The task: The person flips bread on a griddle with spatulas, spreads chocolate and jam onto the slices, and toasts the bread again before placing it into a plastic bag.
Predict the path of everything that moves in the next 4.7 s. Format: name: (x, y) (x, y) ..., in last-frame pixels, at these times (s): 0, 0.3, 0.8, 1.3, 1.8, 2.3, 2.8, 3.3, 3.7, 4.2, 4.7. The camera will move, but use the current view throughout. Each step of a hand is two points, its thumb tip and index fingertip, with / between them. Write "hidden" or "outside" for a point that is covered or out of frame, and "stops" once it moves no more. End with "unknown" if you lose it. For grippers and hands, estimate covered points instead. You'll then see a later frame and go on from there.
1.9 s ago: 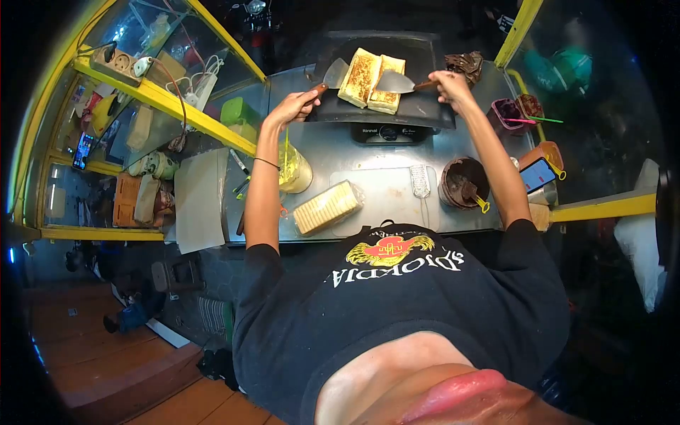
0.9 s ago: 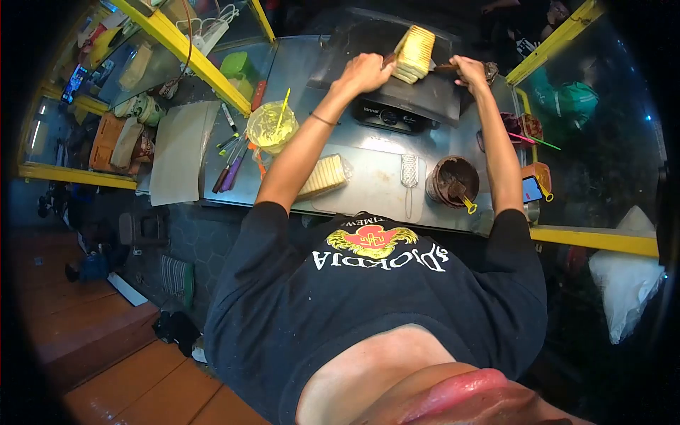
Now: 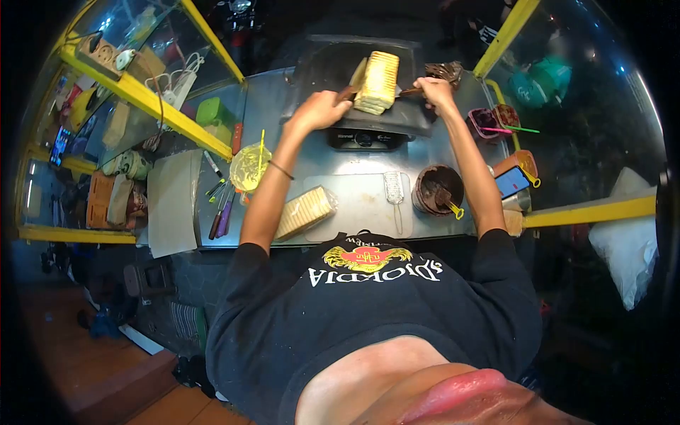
toasted ridged bread loaf: (377, 83) (370, 83) (367, 53) (366, 79) (356, 81) (375, 82) (379, 70) (370, 70) (341, 65) (358, 86) (349, 60)
metal spatula with orange wooden handle: (352, 86) (323, 79) (336, 54) (334, 79) (312, 73) (327, 82) (348, 79) (330, 120) (331, 129) (306, 152) (295, 160)
metal spatula with dark wooden handle: (407, 92) (418, 95) (395, 56) (407, 75) (387, 90) (397, 91) (400, 78) (395, 76) (364, 71) (386, 89) (374, 63)
left hand: (349, 101)/(341, 100) (316, 86)/(311, 95) (334, 68)/(326, 76) (326, 88)/(322, 96) (301, 77)/(300, 87) (318, 91)/(312, 105) (345, 88)/(333, 95) (322, 134)/(334, 140) (323, 144)/(329, 157) (287, 172)/(296, 186) (282, 185)/(292, 198)
right hand: (415, 78)/(415, 82) (442, 81)/(438, 85) (401, 65)/(401, 61) (416, 66)/(415, 68) (410, 74)/(407, 78) (407, 76)/(406, 80) (406, 60)/(408, 67) (401, 62)/(400, 67) (370, 57)/(372, 61) (394, 73)/(391, 76) (377, 48)/(377, 52)

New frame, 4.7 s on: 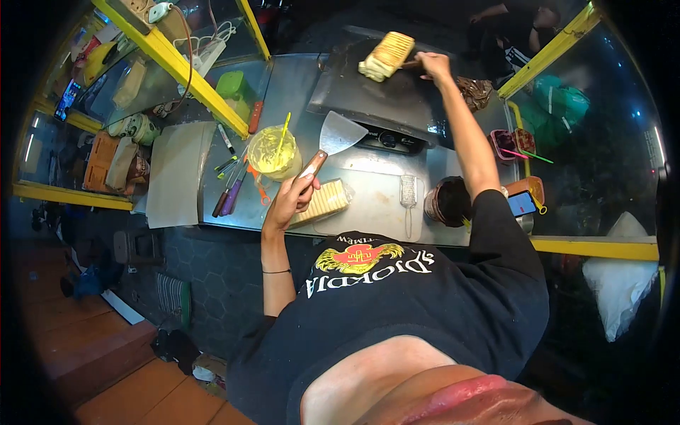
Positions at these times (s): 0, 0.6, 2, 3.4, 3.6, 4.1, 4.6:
toasted ridged bread loaf: (387, 56) (412, 74) (387, 67) (401, 79) (397, 78) stops
metal spatula with orange wooden handle: (326, 149) (346, 141) (349, 128) (374, 88) (359, 82) (357, 83) (362, 78)
metal spatula with dark wooden handle: (410, 65) (438, 85) (404, 79) (423, 104) (432, 99) (423, 105) (421, 97)
left hand: (310, 172)/(317, 187) (327, 161)/(335, 174) (328, 146)/(333, 158) (378, 113)/(365, 116) (364, 97)/(353, 104) (362, 97)/(356, 108) (369, 88)/(357, 100)
right hand: (416, 51)/(416, 55) (447, 71)/(447, 78) (409, 66)/(409, 71) (442, 93)/(437, 96) (445, 99)/(445, 99) (443, 98)/(438, 99) (439, 87)/(435, 90)

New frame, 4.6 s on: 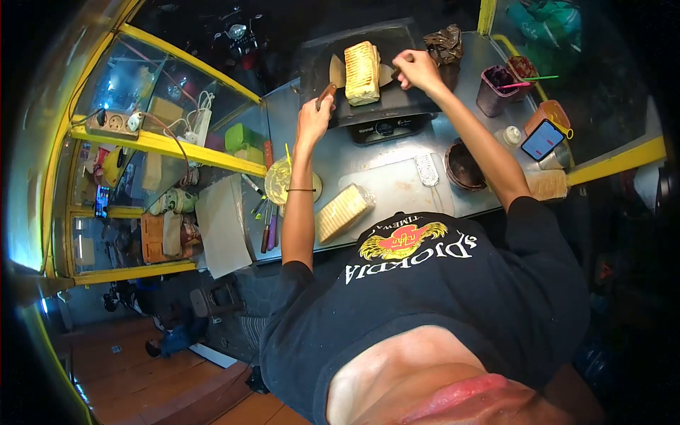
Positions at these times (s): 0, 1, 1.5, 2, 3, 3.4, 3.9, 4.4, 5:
metal spatula with orange wooden handle: (333, 84) (320, 123) (324, 123) (324, 123) (324, 123) (324, 123) (329, 125) (342, 101) (335, 99)
metal spatula with dark wooden handle: (390, 74) (404, 100) (404, 100) (404, 100) (404, 100) (404, 100) (404, 100) (409, 86) (423, 90)
untoasted ridged bread loaf: (343, 211) (343, 211) (353, 204) (352, 206) (355, 203) (350, 213) stops
clear plastic bread wrapper: (346, 209) (346, 209) (357, 203) (357, 203) (358, 201) (353, 210) stops
left hand: (331, 93)/(330, 107) (317, 128)/(324, 143) (363, 199)/(349, 180) (366, 214)/(347, 185) (369, 209)/(349, 183) (304, 162)/(329, 161) (321, 140)/(337, 144) (343, 125)/(341, 135) (333, 114)/(337, 125)
right hand: (395, 57)/(395, 61) (557, 141)/(557, 134) (526, 153)/(542, 144) (525, 152)/(543, 144) (532, 148)/(545, 138) (487, 99)/(484, 88) (415, 98)/(416, 93) (417, 101)/(414, 84) (439, 72)/(432, 77)

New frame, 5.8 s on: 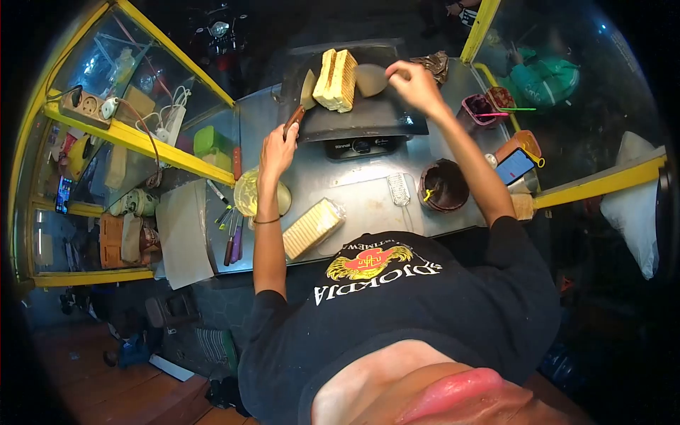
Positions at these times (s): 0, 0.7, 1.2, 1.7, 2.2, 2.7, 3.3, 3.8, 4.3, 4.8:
toasted ridged bread loaf: (335, 80) (347, 79) (347, 79) (362, 67) (367, 76) (364, 75) stops
metal spatula with orange wooden handle: (304, 104) (300, 107) (309, 107) (349, 90) (355, 97) (324, 132) stops
metal spatula with dark wooden handle: (380, 76) (370, 37) (391, 67) (376, 57) (387, 61) (394, 111) (383, 98) stops
untoasted ridged bread loaf: (311, 227) (311, 227) (311, 227) (311, 227) (311, 227) (311, 227) (352, 209) (360, 229) (366, 216) (366, 205)
clear plastic bread wrapper: (314, 225) (314, 225) (314, 225) (314, 225) (314, 225) (314, 225) (352, 206) (361, 213) (391, 187) (410, 287)
left hand: (296, 121)/(293, 135) (292, 126)/(296, 141) (306, 123)/(307, 136) (349, 97)/(348, 110) (365, 103)/(349, 110) (320, 171)/(321, 168) (363, 231)/(331, 194) (357, 218)/(356, 196) (382, 230)/(364, 194) (375, 206)/(347, 178)
right hand: (392, 75)/(389, 72) (374, 36)/(370, 34) (385, 54)/(389, 52) (376, 74)/(383, 70) (386, 73)/(387, 65) (412, 117)/(416, 114) (371, 218)/(364, 197) (371, 221)/(371, 201) (389, 225)/(389, 214) (427, 301)/(421, 291)

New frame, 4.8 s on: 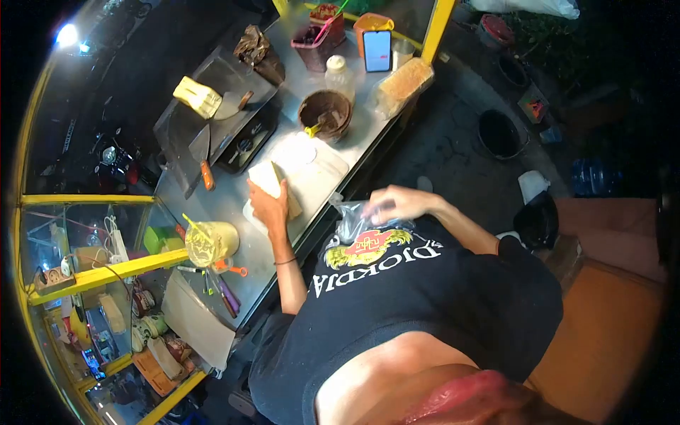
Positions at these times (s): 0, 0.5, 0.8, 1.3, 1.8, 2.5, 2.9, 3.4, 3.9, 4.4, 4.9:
untoasted ridged bread loaf: (272, 186) (280, 191) (280, 191) (280, 191) (280, 191) (280, 191) (280, 191) (303, 161) (345, 122) (356, 131) (363, 131)
clear plastic bread wrapper: (359, 218) (605, 45) outside hidden hidden hidden hidden hidden hidden hidden hidden
round tub of chocolate spread: (325, 115) (325, 115) (325, 115) (325, 115) (325, 115) (325, 115) (325, 115) (325, 115) (325, 115) (325, 115) (412, 65)
yellow-handled chocolate spreader: (314, 127) (314, 127) (314, 127) (314, 127) (314, 127) (314, 127) (314, 127) (314, 127) (314, 127) (394, 80) (418, 60)
left hand: (284, 180)/(247, 179) (451, 5)/(442, 7) outside outside outside outside outside (318, 138)/(282, 142) (378, 120)/(336, 106) (363, 107)/(329, 114) (461, 78)/(410, 41)
right hand: (376, 217)/(366, 213) (588, 27)/(582, 17) unknown

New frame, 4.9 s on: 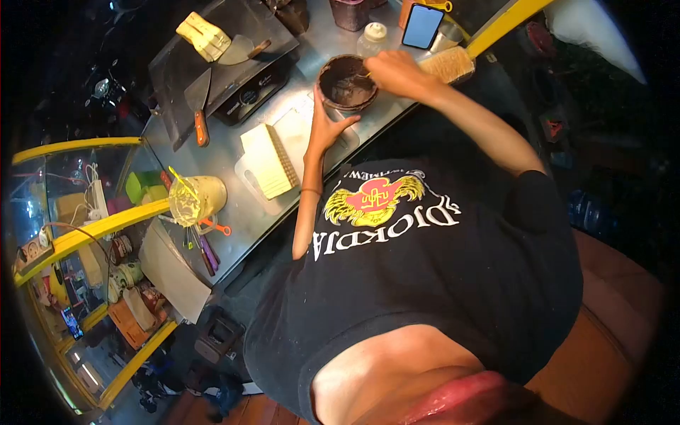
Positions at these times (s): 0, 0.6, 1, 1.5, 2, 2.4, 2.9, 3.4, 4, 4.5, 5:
round tub of chocolate spread: (346, 85) (352, 88) (358, 92) (361, 91) (347, 86) (346, 81) stops
yellow-handled chocolate spreader: (363, 75) (355, 79) (363, 90) (357, 102) (359, 100) (371, 98) (310, 133) (283, 192) (284, 159) (286, 175) (271, 130)
left hand: (359, 115)/(317, 80) (367, 113)/(335, 70) (378, 113)/(349, 81) (388, 106)/(341, 90) (380, 94)/(328, 98) (298, 129)/(277, 127) (228, 164)/(238, 157) (222, 168)/(234, 153) (223, 171)/(232, 154) (223, 172)/(234, 156) (227, 175)/(235, 159)
right hand: (380, 72)/(376, 66) (363, 70)/(365, 67) (374, 76)/(373, 82) (380, 85)/(378, 90) (398, 86)/(390, 93) (422, 87)/(406, 93) (323, 137)/(316, 139) (289, 203)/(281, 198) (273, 160)/(268, 159) (280, 176)/(276, 175) (270, 140)/(267, 133)

